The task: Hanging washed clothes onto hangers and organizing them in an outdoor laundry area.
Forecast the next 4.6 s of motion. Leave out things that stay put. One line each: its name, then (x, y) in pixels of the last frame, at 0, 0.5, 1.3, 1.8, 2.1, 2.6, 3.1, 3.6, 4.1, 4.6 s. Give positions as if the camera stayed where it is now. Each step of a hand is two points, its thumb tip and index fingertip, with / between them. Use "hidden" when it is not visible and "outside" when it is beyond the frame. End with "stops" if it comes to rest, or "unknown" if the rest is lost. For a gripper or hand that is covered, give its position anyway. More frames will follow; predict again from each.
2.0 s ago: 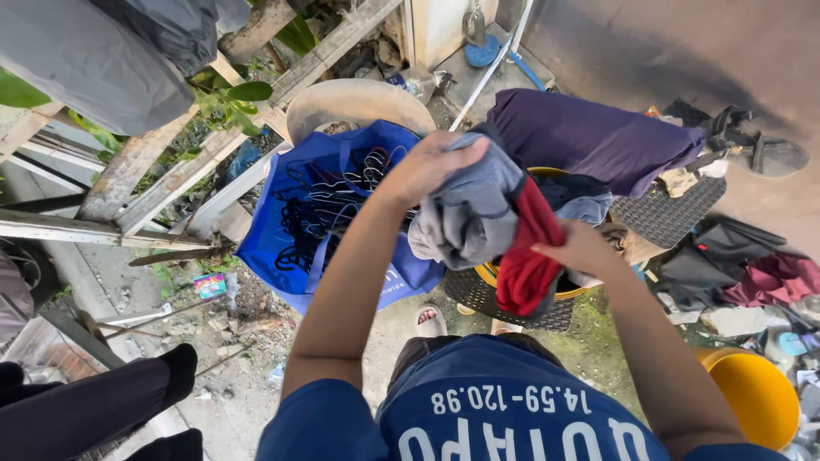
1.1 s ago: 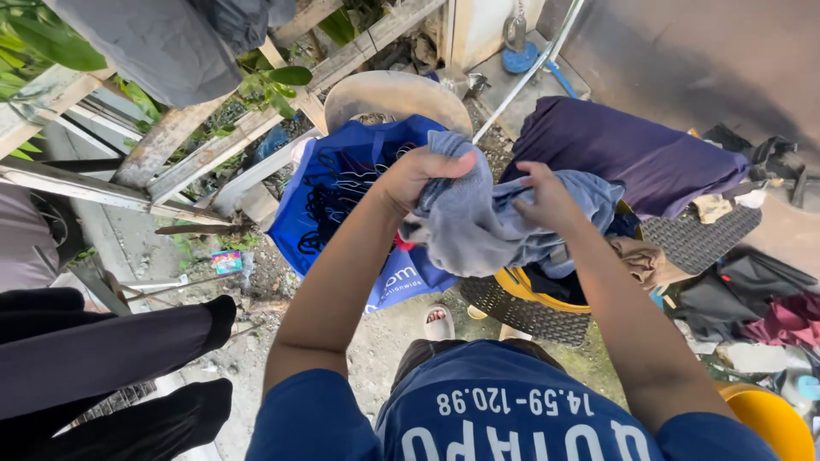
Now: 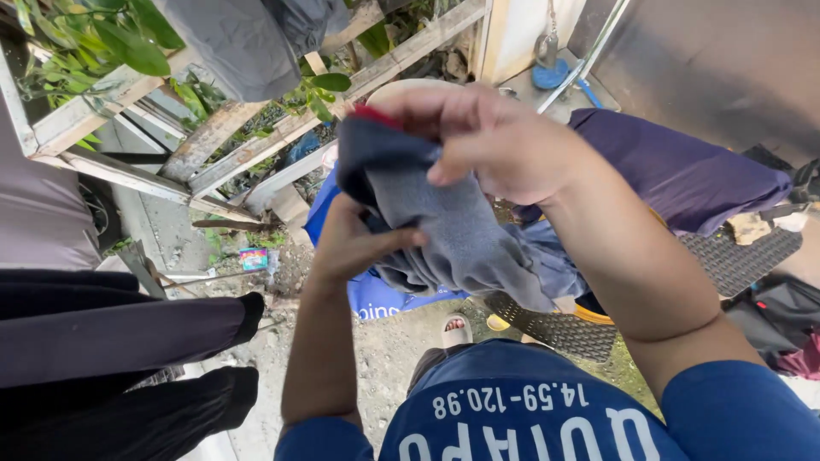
grey and black garment with red lining: (436, 218) (356, 294) (470, 295) (441, 292) (411, 302) (406, 299) (408, 264) (420, 256) (423, 269) (425, 267)
thin black plastic hanger: hidden hidden hidden hidden hidden hidden (430, 154) (412, 141) (422, 156) (436, 172)
left hand: (418, 248)/(402, 180) (262, 329)/(276, 265) (416, 334)/(432, 285) (410, 328)/(425, 298) (363, 340)/(396, 291) (357, 340)/(387, 287) (357, 310)/(386, 265) (367, 302)/(386, 259) (377, 302)/(393, 271) (378, 299)/(395, 272)
right hand: (452, 164)/(390, 119) (437, 305)/(430, 282) (527, 262)/(519, 252) (464, 242)/(455, 219) (443, 243)/(438, 225) (411, 240)/(416, 218) (463, 161)/(467, 159) (454, 150)/(461, 146) (454, 134)/(458, 128) (491, 189)/(488, 191)

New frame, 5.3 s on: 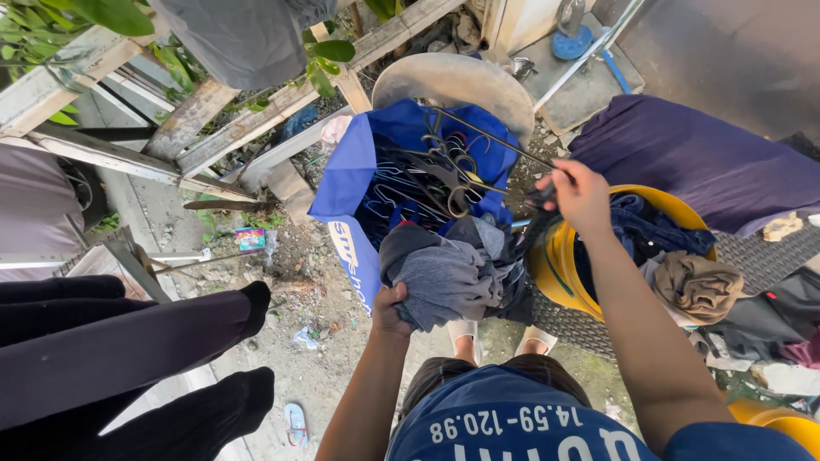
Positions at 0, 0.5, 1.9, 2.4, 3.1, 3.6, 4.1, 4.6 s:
grey and black garment with red lining: (451, 271) (450, 264) (505, 259) (497, 247) (498, 253) (597, 216) (523, 247) (471, 210)
thin black plastic hanger: (484, 160) (480, 132) (652, 185) (639, 216) (566, 243) (674, 240) (594, 196) (452, 147)
left hand: (403, 288)/(414, 255) (403, 264)/(413, 236) (555, 223)/(555, 193) (522, 224)/(528, 191) (515, 179)/(540, 139) (661, 289)/(696, 222) (534, 197)/(538, 166) (386, 158)/(385, 121)
right hand: (553, 173)/(546, 166) (542, 178)/(527, 178) (679, 193)/(661, 164) (670, 192)/(652, 182) (579, 229)/(580, 228) (662, 230)/(659, 219) (687, 192)/(680, 176) (574, 169)/(556, 162)

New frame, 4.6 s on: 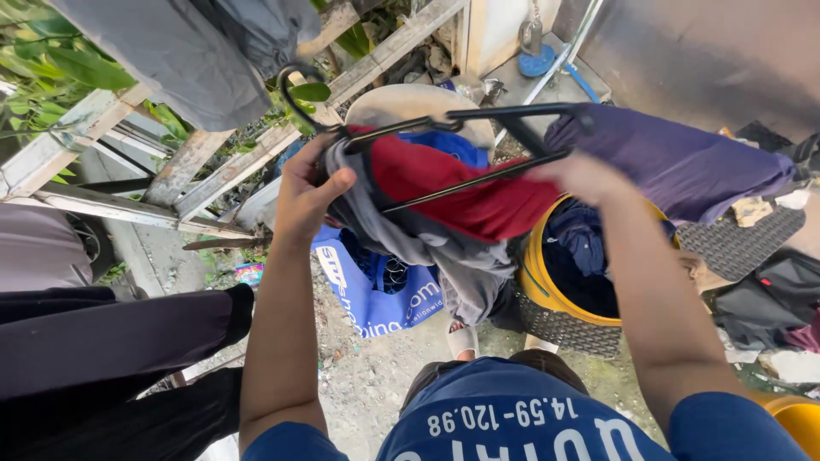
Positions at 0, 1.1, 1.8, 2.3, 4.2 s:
grey and black garment with red lining: (442, 211) (443, 237) (503, 187) (468, 200) hidden
thin black plastic hanger: (410, 154) (378, 149) (434, 201) (423, 182) hidden
left hand: (351, 168)/(350, 137) (341, 166)/(336, 165) (432, 209)/(409, 180) (411, 192)/(396, 189) (586, 137)/(489, 131)
right hand: (537, 167)/(522, 163) (544, 264)/(547, 259) (562, 102)/(543, 118) (483, 205)/(493, 182) unknown

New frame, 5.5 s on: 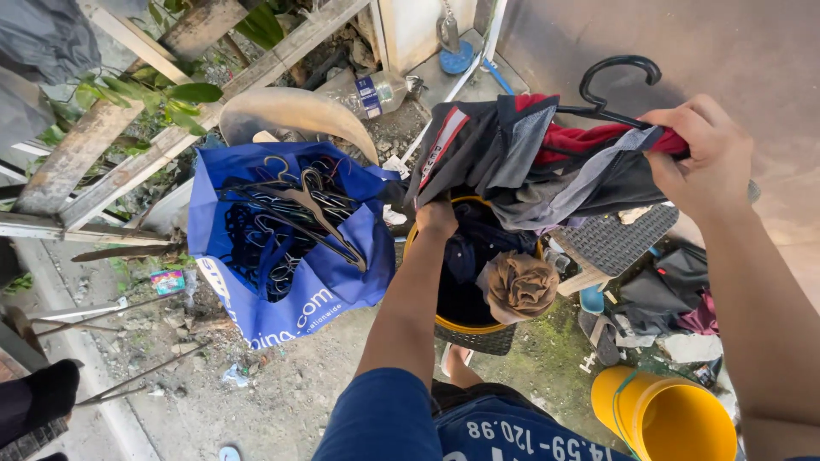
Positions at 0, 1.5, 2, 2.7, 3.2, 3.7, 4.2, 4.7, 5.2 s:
grey and black garment with red lining: (545, 160) (517, 155) stops
navy blue shorts: (474, 241) (474, 241) (446, 249) (410, 279) (381, 225) (408, 196) (394, 214) (448, 261) (440, 266)
crumpled tan garment: (519, 284) (519, 284) (492, 288) (523, 267) (464, 326) stops
left hand: (448, 215)/(445, 188) (412, 242)/(401, 219) (417, 257)/(410, 236) (411, 294)/(411, 270) (317, 250)/(321, 201) (251, 211)/(306, 190) (413, 211)/(418, 164) (376, 246)/(356, 217) (362, 277)/(360, 244)
right hand: (658, 146)/(651, 122) (534, 146)/(539, 145) (504, 269)/(509, 267) (503, 309)/(514, 309) (472, 257)/(462, 234) (495, 95)/(498, 75) (463, 241)/(468, 221) (501, 218)/(479, 192) (501, 196)/(501, 194)

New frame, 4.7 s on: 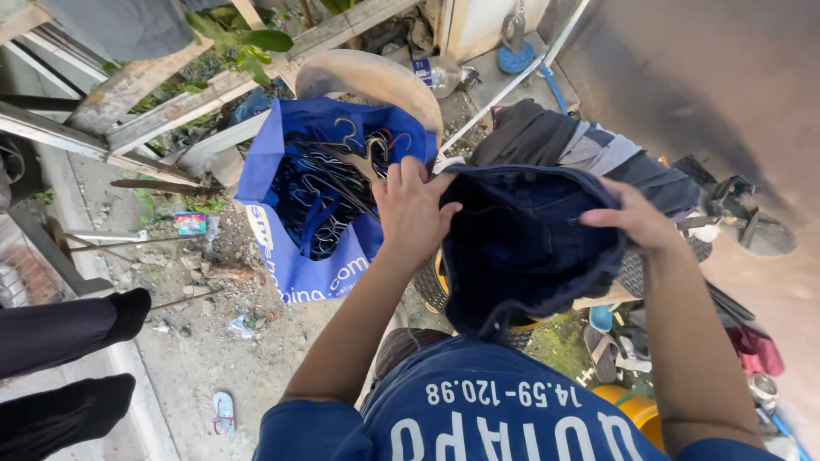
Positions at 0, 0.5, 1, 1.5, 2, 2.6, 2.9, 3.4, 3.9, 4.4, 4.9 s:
wide black plastic hanger: (359, 169) (359, 169) (359, 169) (345, 174) (374, 169) (422, 150) (524, 244) (518, 276) (504, 274) (520, 277) (536, 279)
navy blue shorts: (528, 243) (504, 249) (479, 269) (476, 263) (460, 276) (467, 266) (470, 271) (467, 259) (464, 261) (475, 252) (475, 255)
left hand: (464, 213)/(453, 181) (444, 240)/(446, 208) (459, 285)/(442, 256) (424, 277)/(418, 267) (424, 264)/(423, 260) (430, 262)/(420, 248) (466, 228)/(459, 225) (467, 212)/(478, 218) (464, 209)/(477, 216) (465, 193)/(484, 202) (465, 201)/(480, 207)
right hand: (595, 213)/(568, 185) (575, 197)/(572, 195) (404, 211)/(406, 210) (375, 185)/(384, 184) (413, 166)/(422, 164) (464, 137)/(476, 153) (546, 197)/(560, 209) (518, 232)/(525, 232) (488, 245)/(505, 246) (493, 240)/(516, 246) (497, 243)/(508, 257)

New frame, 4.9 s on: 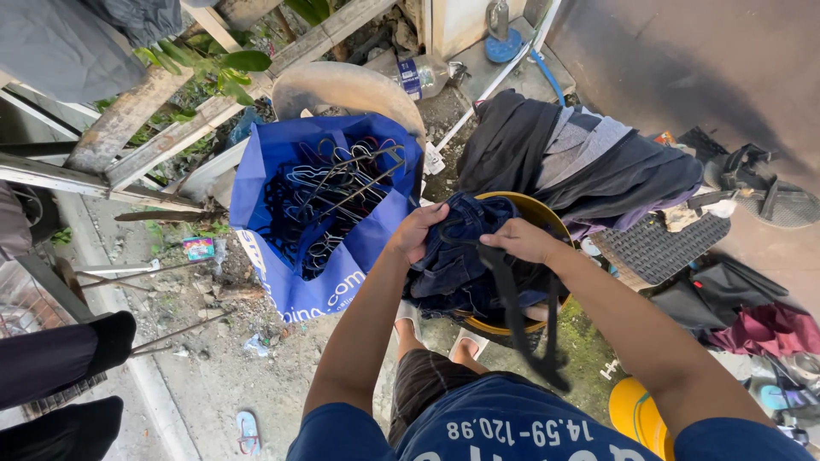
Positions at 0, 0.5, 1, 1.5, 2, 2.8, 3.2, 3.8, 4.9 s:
wide black plastic hanger: (519, 275) (518, 272) (522, 271) (520, 265) (502, 273) (504, 281) (498, 280) (541, 220) (626, 231)
navy blue shorts: (461, 256) (459, 257) (464, 251) (465, 252) (469, 243) (476, 242) (472, 244) (488, 240) (543, 223)
left hand: (445, 204)/(461, 208) (446, 207)/(462, 210) (437, 208)/(451, 200) (444, 198)/(468, 207) (431, 204)/(449, 198) (455, 224)/(463, 209) (452, 242)/(453, 217) (466, 234)/(455, 194) (457, 213)/(454, 203)
right hand: (483, 241)/(497, 253) (489, 234)/(506, 236) (495, 229)/(513, 235) (487, 234)/(512, 231) (480, 235)/(492, 237) (488, 222)/(517, 231) (485, 223)/(512, 231) (536, 232)/(564, 214) (630, 232)/(657, 207)

